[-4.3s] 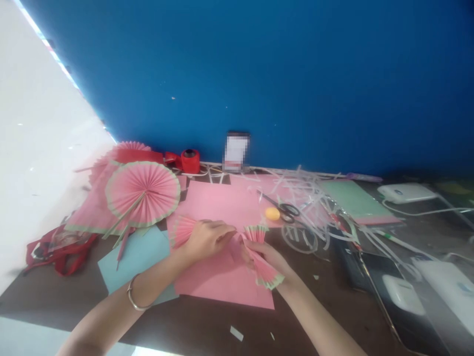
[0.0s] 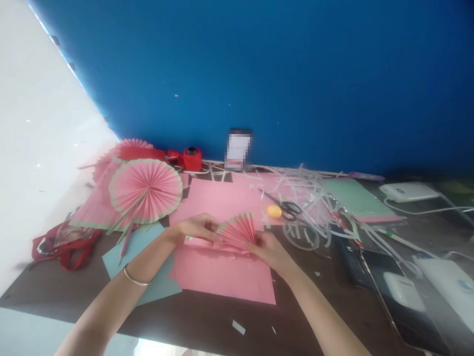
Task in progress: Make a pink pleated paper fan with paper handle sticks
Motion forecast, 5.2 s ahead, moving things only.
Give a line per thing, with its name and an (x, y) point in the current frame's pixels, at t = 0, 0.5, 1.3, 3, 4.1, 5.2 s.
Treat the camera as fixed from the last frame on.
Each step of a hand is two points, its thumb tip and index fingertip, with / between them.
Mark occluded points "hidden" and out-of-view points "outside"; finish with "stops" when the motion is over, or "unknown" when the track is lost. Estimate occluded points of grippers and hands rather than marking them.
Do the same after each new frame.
pink pleated fan section with green edge: (240, 229) (239, 228) (238, 231) (256, 212) (244, 218) (243, 218)
pink pleated fan section with handle strip: (206, 243) (206, 243) (205, 242) (222, 197) (214, 200) (213, 201)
left hand: (222, 243)/(232, 239) (224, 235)/(232, 236) (224, 233)/(231, 236) (218, 229)/(235, 214) (235, 222)/(228, 228) (234, 222)/(228, 228)
right hand: (241, 243)/(238, 242) (242, 240)/(236, 237) (244, 244)/(235, 246) (257, 225)/(249, 231) (242, 230)/(233, 228) (240, 231)/(232, 235)

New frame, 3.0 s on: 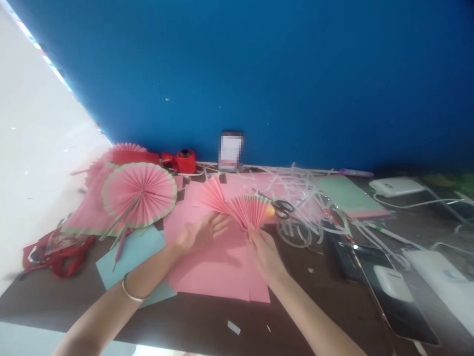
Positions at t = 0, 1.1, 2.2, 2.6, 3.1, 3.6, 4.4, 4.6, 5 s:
pink pleated fan section with green edge: (248, 212) (237, 218) (236, 218) (236, 218) (236, 218) (235, 218) (246, 211) (254, 209) (252, 210)
pink pleated fan section with handle strip: (214, 198) (206, 201) (205, 202) (205, 202) (204, 201) (202, 201) (199, 205) (207, 206) (197, 212)
left hand: (210, 229)/(227, 214) (228, 222)/(221, 228) (227, 222)/(221, 229) (228, 222)/(220, 229) (227, 222)/(220, 228) (224, 220)/(220, 229) (223, 217)/(225, 229) (224, 223)/(220, 240) (226, 233)/(229, 226)
right hand: (249, 224)/(242, 230) (235, 230)/(227, 229) (233, 231)/(225, 235) (234, 233)/(227, 237) (233, 232)/(227, 232) (230, 236)/(225, 238) (242, 225)/(235, 224) (247, 224)/(240, 221) (244, 225)/(237, 220)

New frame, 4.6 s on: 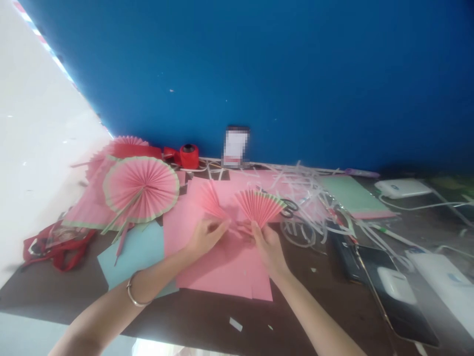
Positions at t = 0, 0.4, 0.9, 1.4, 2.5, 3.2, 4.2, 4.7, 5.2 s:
pink pleated fan section with green edge: (258, 208) (257, 209) (259, 209) (250, 211) (243, 220) (244, 219) (232, 231) (227, 217) (262, 208)
pink pleated fan section with handle strip: (211, 203) (201, 209) (189, 225) (194, 247) stops
left hand: (228, 221)/(223, 237) (230, 230)/(233, 224) (230, 234)/(236, 234) (221, 210)/(221, 214) (239, 208)/(238, 197) (237, 212)/(240, 204) (258, 207)/(259, 208) (270, 245)/(279, 250) (275, 263)/(275, 260)
right hand: (251, 222)/(243, 218) (249, 223)/(241, 218) (249, 224)/(237, 219) (243, 227)/(237, 225) (239, 231)/(234, 240) (244, 230)/(237, 238) (236, 234)/(234, 247) (236, 219)/(229, 222) (260, 222)/(256, 234)

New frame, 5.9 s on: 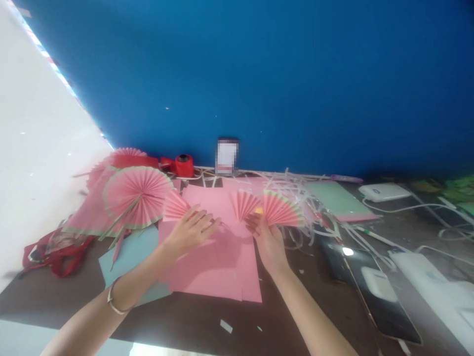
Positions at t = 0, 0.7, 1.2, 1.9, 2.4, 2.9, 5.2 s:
pink pleated fan section with green edge: (268, 209) (265, 211) (262, 210) (273, 202) (269, 197) (266, 193) (266, 193)
pink pleated fan section with handle strip: (178, 208) (171, 159) (111, 165) (114, 198) stops
left hand: (212, 232)/(218, 223) (138, 177)/(146, 171) (124, 173)/(123, 171) (216, 276)/(214, 232) (209, 248)/(216, 228) (212, 256)/(216, 232) (151, 201)/(163, 197)
right hand: (263, 215)/(254, 213) (255, 219)/(247, 220) (250, 222)/(242, 226) (268, 214)/(267, 231) unknown

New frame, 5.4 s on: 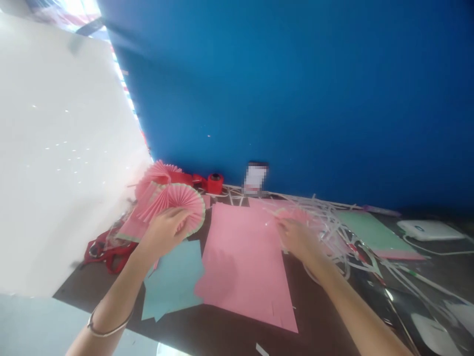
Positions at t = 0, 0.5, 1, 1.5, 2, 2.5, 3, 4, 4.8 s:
pink pleated fan section with handle strip: (153, 206) (157, 204) (156, 195) (152, 194) (149, 196) stops
round pink fan with green rim and handles: (179, 207) (179, 202) (170, 192) (169, 193) (164, 189) (171, 193) stops
small light green paper sheet: hidden hidden (169, 221) (169, 221) (169, 221) (169, 221) (178, 218) (183, 245) (179, 251)
left hand: (186, 220)/(194, 214) (175, 221)/(183, 212) (141, 208)/(153, 202) (147, 218)/(154, 207) (140, 215)/(131, 230) (149, 216)/(142, 233) (148, 223)/(144, 236) (178, 221)/(190, 216) (178, 226)/(190, 217)
right hand: (282, 224)/(278, 227) (247, 246)/(244, 251) (232, 246)/(227, 246) (186, 229)/(188, 230) (187, 214)/(186, 213) (220, 201)/(218, 201) (191, 206)/(192, 204) (201, 236)/(193, 238) (201, 240)/(193, 240)

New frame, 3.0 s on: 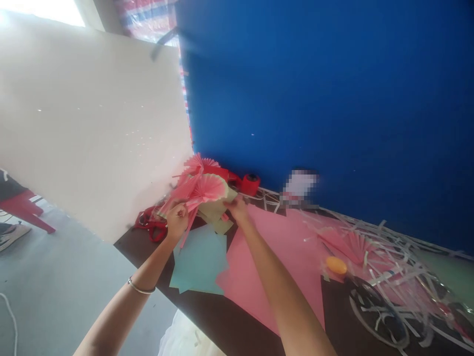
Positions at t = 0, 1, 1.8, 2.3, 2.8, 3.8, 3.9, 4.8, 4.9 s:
small light green paper sheet: (216, 208) (218, 233) (215, 237) (216, 240) (236, 235) (327, 241) (325, 239) (322, 255) (320, 257)
left hand: (185, 208)/(180, 217) (209, 212)/(220, 210) (208, 217)/(220, 212) (207, 217)/(220, 213) (205, 215)/(222, 211) (283, 254)/(279, 239) (281, 253)/(277, 240) (282, 258)/(282, 250) (284, 260)/(284, 254)
right hand: (223, 201)/(224, 200) (228, 232)/(220, 232) (228, 236)/(221, 234) (232, 240)/(222, 238) (246, 236)/(241, 233) (309, 264)/(308, 271) (307, 264)/(306, 271) (325, 271)/(323, 261) (313, 271)/(313, 261)

